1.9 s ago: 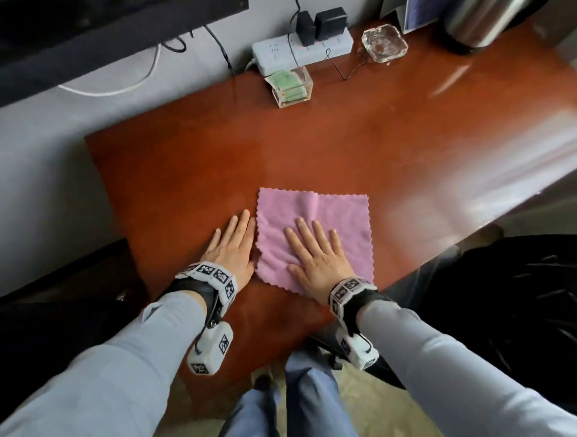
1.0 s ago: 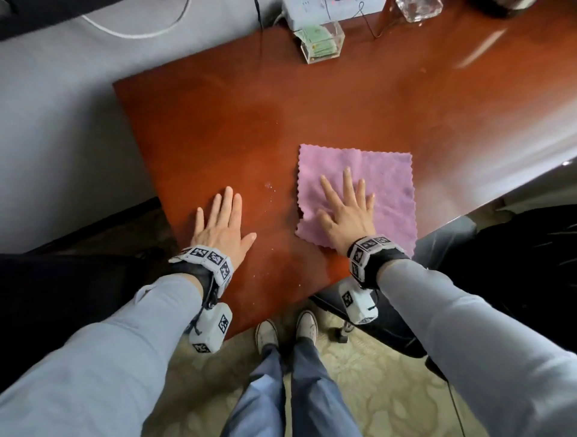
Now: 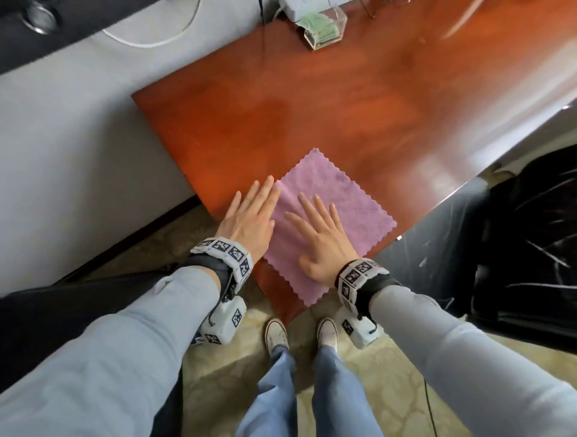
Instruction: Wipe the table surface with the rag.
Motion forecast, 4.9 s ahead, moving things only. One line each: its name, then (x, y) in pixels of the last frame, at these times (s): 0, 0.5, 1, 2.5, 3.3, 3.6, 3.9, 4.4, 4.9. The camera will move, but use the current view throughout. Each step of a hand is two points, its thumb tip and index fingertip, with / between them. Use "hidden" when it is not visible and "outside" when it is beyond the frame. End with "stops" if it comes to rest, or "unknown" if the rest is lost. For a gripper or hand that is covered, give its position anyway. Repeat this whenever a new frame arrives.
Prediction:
pink and gray cleaning rag: (320, 223) (310, 237) (309, 245) (287, 286) (314, 249) (333, 235) (330, 215) (317, 226) (431, 155)
left hand: (272, 218)/(276, 182) (290, 260)/(284, 221) (250, 305)/(267, 254) (254, 302)/(256, 301) (272, 222)/(272, 197) (260, 220)/(256, 191) (256, 214)/(256, 184) (253, 215)/(255, 182) (310, 183)/(297, 151)
right hand: (305, 256)/(287, 211) (296, 270)/(299, 229) (299, 324)/(290, 267) (305, 322)/(298, 311) (333, 230)/(321, 199) (317, 250)/(315, 214) (307, 226)/(317, 192) (297, 237)/(299, 205) (413, 164)/(426, 139)

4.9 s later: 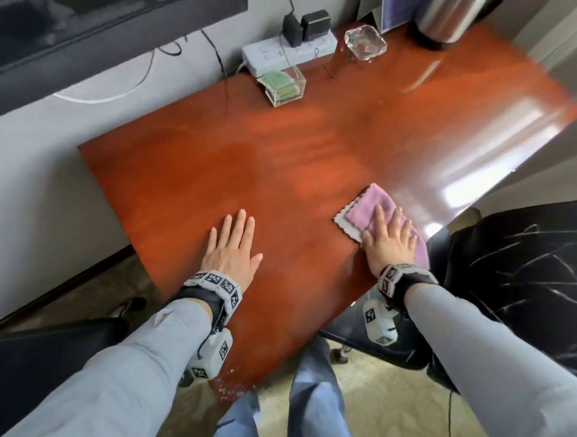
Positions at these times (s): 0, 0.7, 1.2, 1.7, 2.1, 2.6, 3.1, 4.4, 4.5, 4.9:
pink and gray cleaning rag: (383, 223) (482, 125) (420, 81) (364, 116) (390, 90) (353, 80) (405, 119) (365, 142) (351, 134) (273, 171)
left hand: (260, 250)/(249, 216) (334, 180)/(315, 145) (340, 154)/(317, 125) (343, 154)/(318, 123) (342, 163)/(315, 120) (344, 163)/(315, 120) (314, 190)/(288, 151) (236, 210)/(218, 180) (236, 210)/(216, 179) (225, 213)/(213, 183)
right hand: (366, 231)/(379, 207) (466, 128)/(480, 116) (397, 82)/(400, 66) (356, 132)/(336, 105) (379, 102)/(372, 84) (340, 94)/(331, 70) (395, 133)/(389, 102) (352, 144)/(369, 124) (331, 137)/(345, 116) (255, 186)/(249, 152)

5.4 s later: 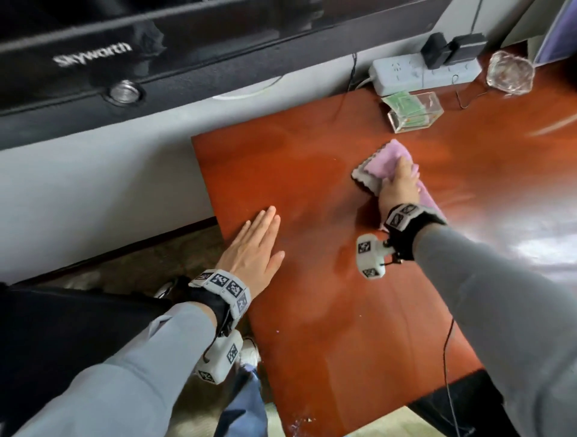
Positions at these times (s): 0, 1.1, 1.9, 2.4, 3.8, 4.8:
pink and gray cleaning rag: (398, 178) (296, 285) (410, 283) (334, 391) (508, 311) (570, 253)
left hand: (282, 248)/(276, 213) (225, 245)/(238, 206) (259, 315)/(274, 275) (263, 331)/(281, 292) (344, 402)/(321, 293) (511, 289)/(499, 210)
right hand: (388, 183)/(404, 159) (283, 294)/(268, 259) (395, 297)/(392, 255) (316, 408)/(304, 358) (489, 326)/(495, 281) (549, 264)/(551, 221)

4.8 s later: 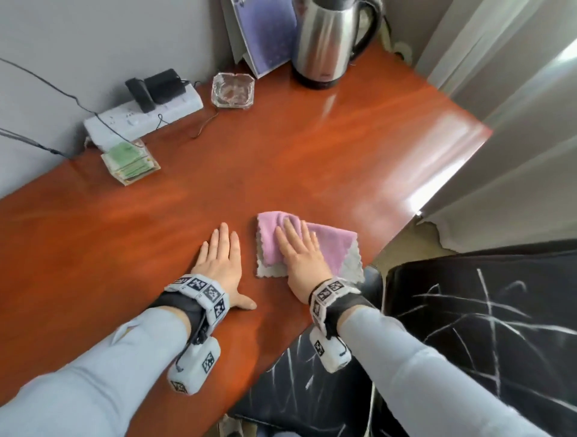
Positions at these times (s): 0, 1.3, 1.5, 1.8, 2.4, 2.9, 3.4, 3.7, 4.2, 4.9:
pink and gray cleaning rag: (308, 246) (418, 113) (453, 107) (368, 109) (405, 103) (308, 111) (470, 119) (421, 112) (399, 78) (436, 102)
left hand: (258, 305)/(231, 231) (355, 188)/(340, 122) (354, 185)/(339, 122) (350, 165)/(337, 122) (346, 160)/(338, 122) (319, 201)/(302, 140) (329, 182)/(301, 119) (349, 170)/(329, 108) (350, 143)/(341, 92) (358, 155)/(344, 93)
right hand: (297, 263)/(283, 223) (404, 122)/(399, 101) (449, 119)/(456, 107) (354, 120)/(352, 94) (389, 117)/(395, 88) (296, 129)/(284, 105) (456, 132)/(464, 125) (400, 129)/(406, 108) (382, 85)/(384, 68) (417, 112)/(423, 85)

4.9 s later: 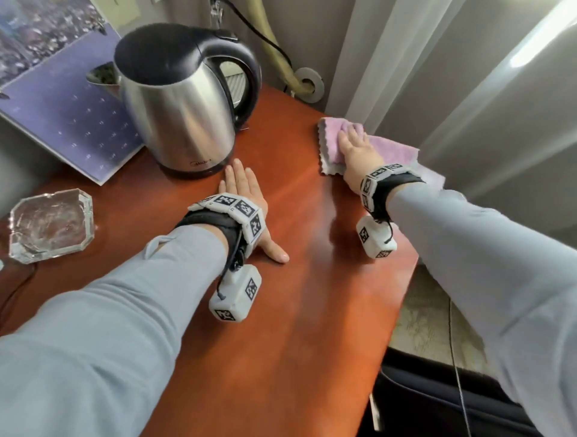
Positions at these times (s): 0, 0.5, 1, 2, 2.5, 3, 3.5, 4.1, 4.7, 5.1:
pink and gray cleaning rag: (368, 150) (383, 270) (183, 346) outside outside outside outside (26, 363) (58, 385) (73, 426)
left hand: (287, 258)/(243, 169) (285, 288)/(246, 230) (131, 420)/(85, 356) outside outside outside outside outside outside outside
right hand: (349, 167)/(346, 130) (378, 290)/(365, 238) (146, 399)/(123, 342) outside outside outside outside outside (43, 418)/outside outside

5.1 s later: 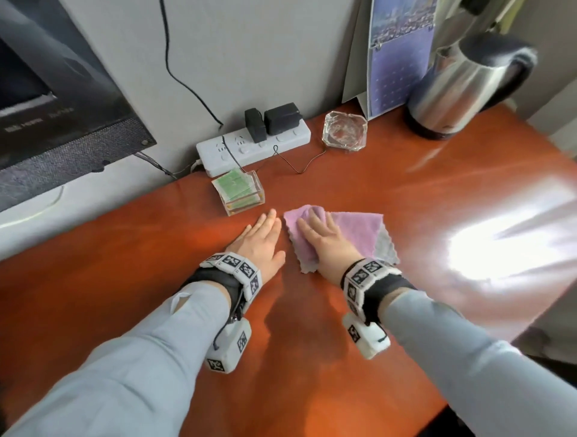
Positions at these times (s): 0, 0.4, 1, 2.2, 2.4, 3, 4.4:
pink and gray cleaning rag: (339, 237) (411, 230) (331, 289) (232, 278) (158, 324) (139, 297) outside
left hand: (282, 248)/(278, 215) (290, 278)/(278, 239) (228, 398)/(227, 348) outside/(131, 387) outside/(74, 416) outside/(70, 391) outside
right hand: (309, 256)/(303, 215) (378, 250)/(381, 207) (292, 308)/(291, 261) (199, 298)/(202, 252) (125, 352)/(121, 297) (105, 319)/(120, 263) outside

